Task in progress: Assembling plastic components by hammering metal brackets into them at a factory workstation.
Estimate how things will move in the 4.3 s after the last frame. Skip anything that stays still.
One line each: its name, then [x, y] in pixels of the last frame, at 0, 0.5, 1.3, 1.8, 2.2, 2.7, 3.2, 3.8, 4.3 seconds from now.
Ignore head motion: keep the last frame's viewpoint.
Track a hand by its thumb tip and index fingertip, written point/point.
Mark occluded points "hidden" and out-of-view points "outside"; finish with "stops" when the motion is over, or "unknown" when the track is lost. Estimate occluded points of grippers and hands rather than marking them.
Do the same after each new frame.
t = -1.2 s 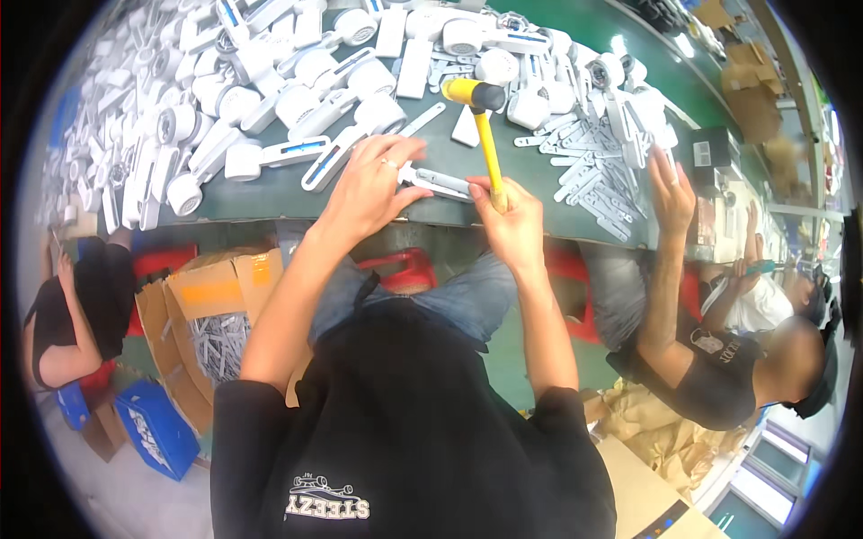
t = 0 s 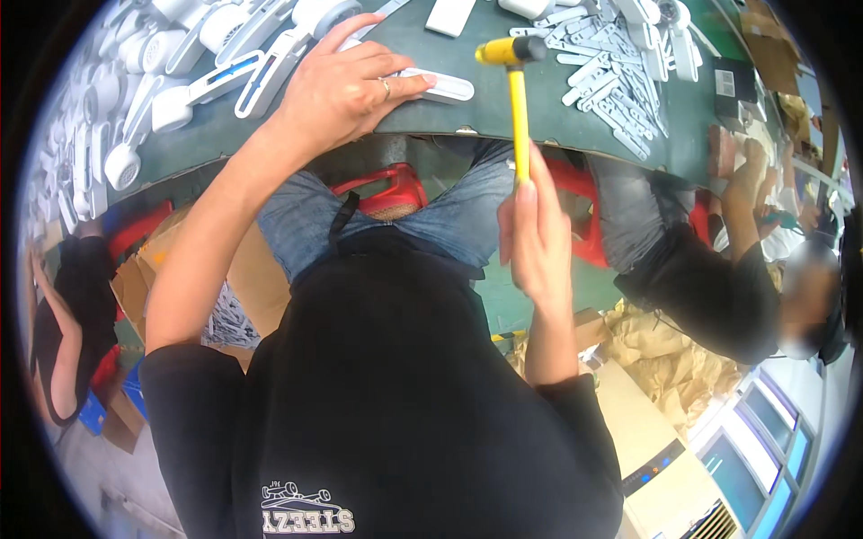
yellow-handled mallet: [518, 97] [501, 128] [576, 143] [565, 120] [546, 118] [525, 113] outside [697, 35] [525, 68]
white handheld fan body with grey insert: [411, 81] [417, 85] [506, 93] [504, 85] [507, 87] [503, 86] [397, 99] hidden hidden
white handheld fan body with blue slot: hidden hidden hidden hidden hidden hidden [627, 2] [623, 8] [439, 88]
left hand: [407, 87]/[433, 81] [443, 92]/[452, 89] [464, 116]/[484, 124] [438, 93]/[463, 75] [440, 93]/[461, 74] [444, 93]/[444, 24] [318, 145]/[322, 112] [46, 196]/[43, 211] [56, 155]/[51, 162]
right hand: [522, 183]/[523, 144] [514, 215]/[528, 165] [560, 221]/[560, 186] [550, 215]/[566, 173] [524, 204]/[562, 163] [500, 214]/[531, 161] [632, 42]/[663, 36] [656, 62]/[671, 61] [515, 138]/[526, 122]

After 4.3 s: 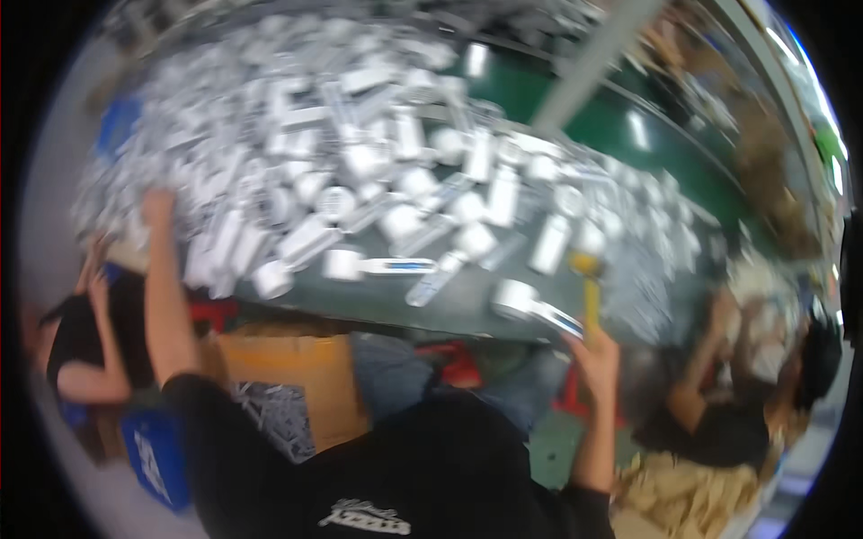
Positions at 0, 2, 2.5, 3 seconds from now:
yellow-handled mallet: [589, 294] [621, 314] [670, 318] [686, 351]
white handheld fan body with blue slot: [534, 307] [548, 319] [524, 304] [524, 304]
left hand: [195, 181]/[186, 180] [170, 240]/[170, 226] [410, 298]/[415, 270] [637, 360]/[645, 350]
right hand: [576, 346]/[585, 333] [593, 348]/[599, 336] [632, 344]/[644, 336] [653, 368]/[666, 364]

